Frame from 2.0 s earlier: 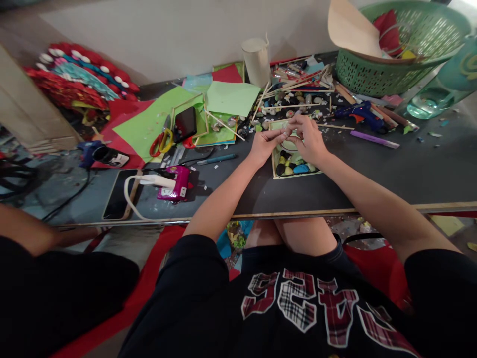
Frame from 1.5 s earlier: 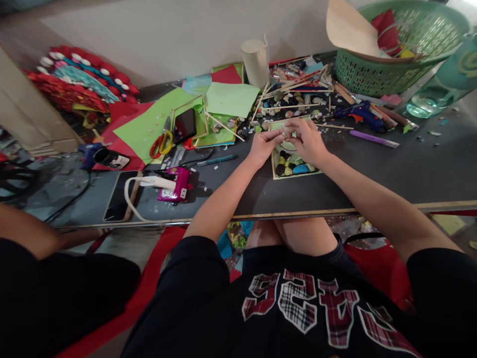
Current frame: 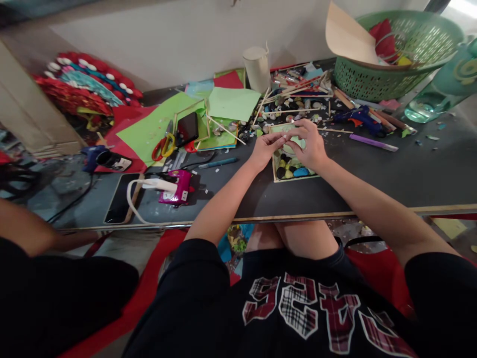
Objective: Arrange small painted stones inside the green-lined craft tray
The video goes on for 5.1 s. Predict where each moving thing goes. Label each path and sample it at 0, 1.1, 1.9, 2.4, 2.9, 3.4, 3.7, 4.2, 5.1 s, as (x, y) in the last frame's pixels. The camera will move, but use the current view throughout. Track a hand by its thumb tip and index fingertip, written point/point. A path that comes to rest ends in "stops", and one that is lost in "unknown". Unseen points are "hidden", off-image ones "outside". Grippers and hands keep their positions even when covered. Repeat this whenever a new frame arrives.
left hand: (286, 138)/(288, 138) (284, 134)/(284, 147) (285, 135)/(285, 147) (285, 134)/(285, 145) (288, 133)/(285, 147) (289, 134)/(287, 147) (291, 131)/(288, 148) (290, 128)/(289, 141) (283, 134)/(286, 148)
right hand: (286, 143)/(286, 128) (286, 142)/(290, 122) (291, 140)/(289, 126) (290, 138)/(290, 124) (288, 142)/(284, 125) (288, 142)/(282, 128) (293, 142)/(284, 138) (291, 139)/(293, 125) (289, 140)/(290, 128)

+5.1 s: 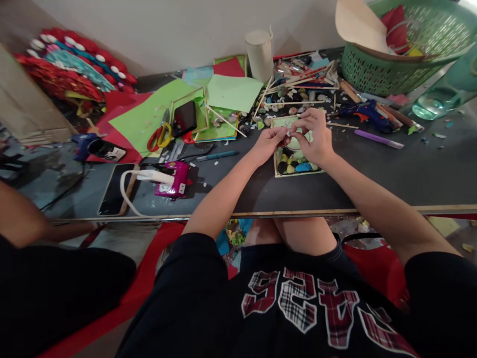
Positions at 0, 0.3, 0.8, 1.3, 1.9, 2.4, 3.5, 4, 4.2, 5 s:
small pale stone: (288, 132) (291, 132) (290, 130) (277, 118) (290, 130) stops
left hand: (286, 127)/(288, 141) (291, 134)/(293, 137) (291, 132)/(291, 135) (277, 119)/(280, 119) (291, 134)/(291, 130) (292, 131)/(293, 131) (293, 135)/(290, 130) (294, 130)/(292, 131) (295, 130)/(292, 131) (289, 134)/(290, 133)
right hand: (293, 133)/(294, 120) (297, 134)/(295, 122) (297, 132)/(291, 119) (296, 135)/(300, 109) (294, 133)/(293, 119) (297, 133)/(292, 120) (291, 134)/(293, 117) (293, 132)/(292, 118) (293, 132)/(292, 116) (295, 130)/(302, 110)

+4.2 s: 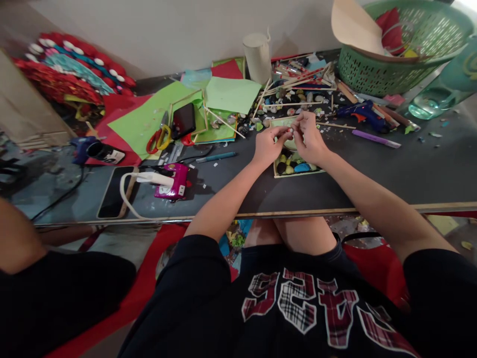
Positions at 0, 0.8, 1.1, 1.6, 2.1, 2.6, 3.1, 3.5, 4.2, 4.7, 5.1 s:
left hand: (293, 131)/(291, 132) (288, 135)/(289, 133) (286, 139)/(287, 137) (285, 138)/(287, 134) (286, 134)/(287, 134) (286, 130)/(286, 130) (286, 129)/(286, 131) (287, 129)/(285, 132) (285, 135)/(286, 129) (288, 129)/(286, 132) (288, 131)/(286, 130)
right hand: (292, 132)/(290, 117) (293, 131)/(300, 111) (297, 126)/(301, 111) (292, 129)/(294, 106) (292, 135)/(290, 106) (297, 127)/(290, 116) (291, 132)/(292, 112) (301, 123)/(296, 107) (317, 110)/(322, 94) (315, 113)/(315, 103) (309, 116)/(319, 98)

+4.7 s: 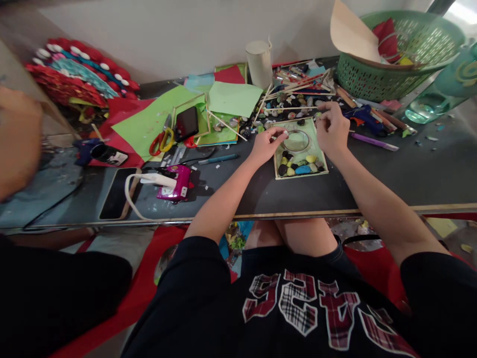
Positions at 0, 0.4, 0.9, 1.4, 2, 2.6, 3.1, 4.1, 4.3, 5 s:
right hand: (315, 117)/(315, 108) (309, 120)/(319, 102) (297, 126)/(298, 128) (290, 139)/(289, 139) (290, 138)/(292, 140) (290, 138)/(293, 141) (292, 138)/(292, 141) (290, 139)/(290, 139) stops

